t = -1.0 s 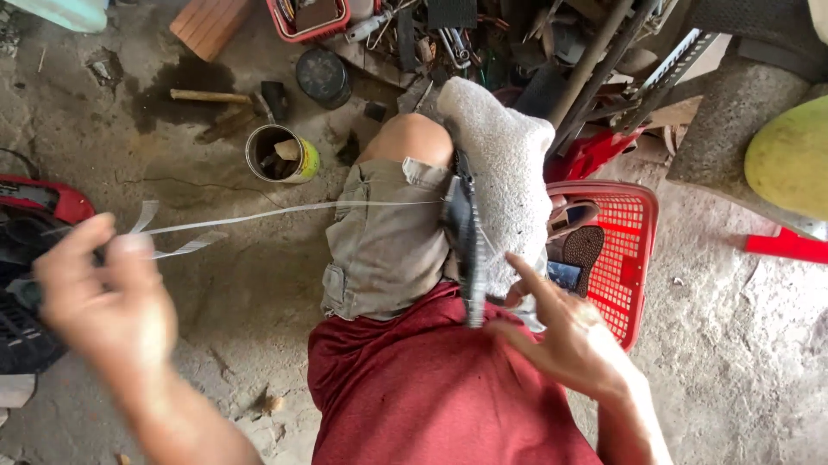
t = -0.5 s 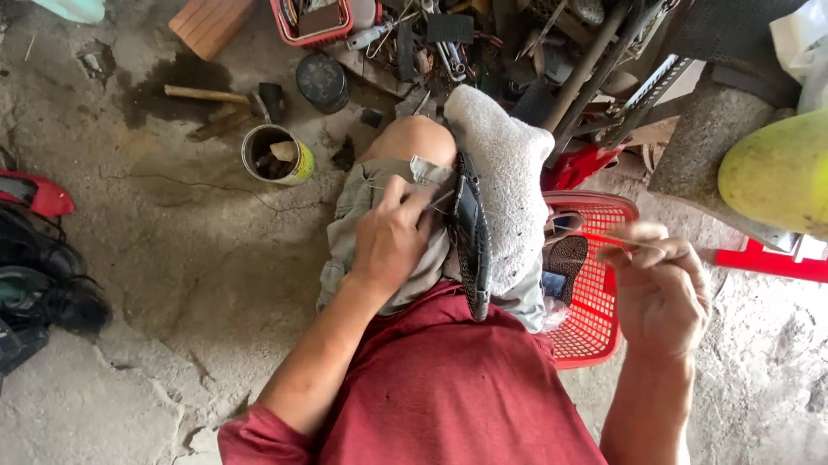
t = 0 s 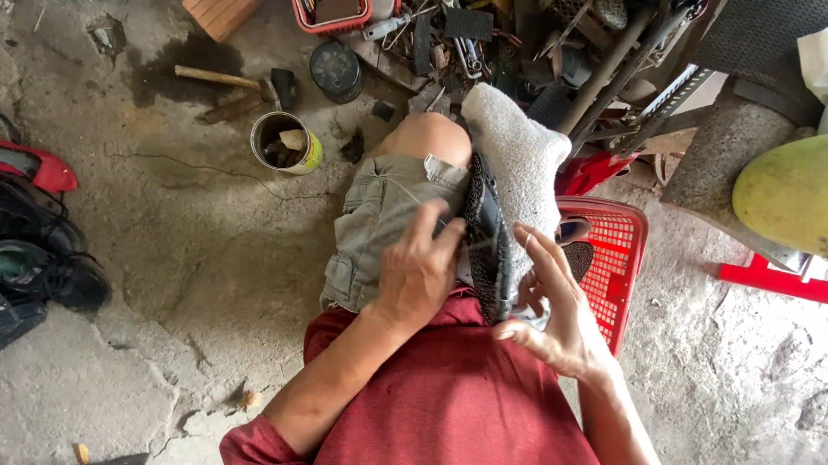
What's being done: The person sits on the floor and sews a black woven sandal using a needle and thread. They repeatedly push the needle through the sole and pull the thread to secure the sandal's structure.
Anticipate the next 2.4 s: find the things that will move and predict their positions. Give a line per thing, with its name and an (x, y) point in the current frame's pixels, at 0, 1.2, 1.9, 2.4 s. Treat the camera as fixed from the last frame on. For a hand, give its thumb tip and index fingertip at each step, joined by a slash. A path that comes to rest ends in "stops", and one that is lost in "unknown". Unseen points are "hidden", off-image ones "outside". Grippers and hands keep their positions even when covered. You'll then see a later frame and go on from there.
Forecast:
black woven sandal: (488, 238) (523, 238) (540, 241) (541, 248)
needle with white thread: (420, 207) (452, 230) (440, 224) (456, 213)
left hand: (449, 234)/(461, 228) (495, 250)/(514, 231) (499, 251)/(518, 235) (485, 265)/(511, 227)
right hand: (498, 346)/(524, 231) (568, 315)/(563, 290) (558, 277)/(556, 276) (577, 267)/(570, 259)

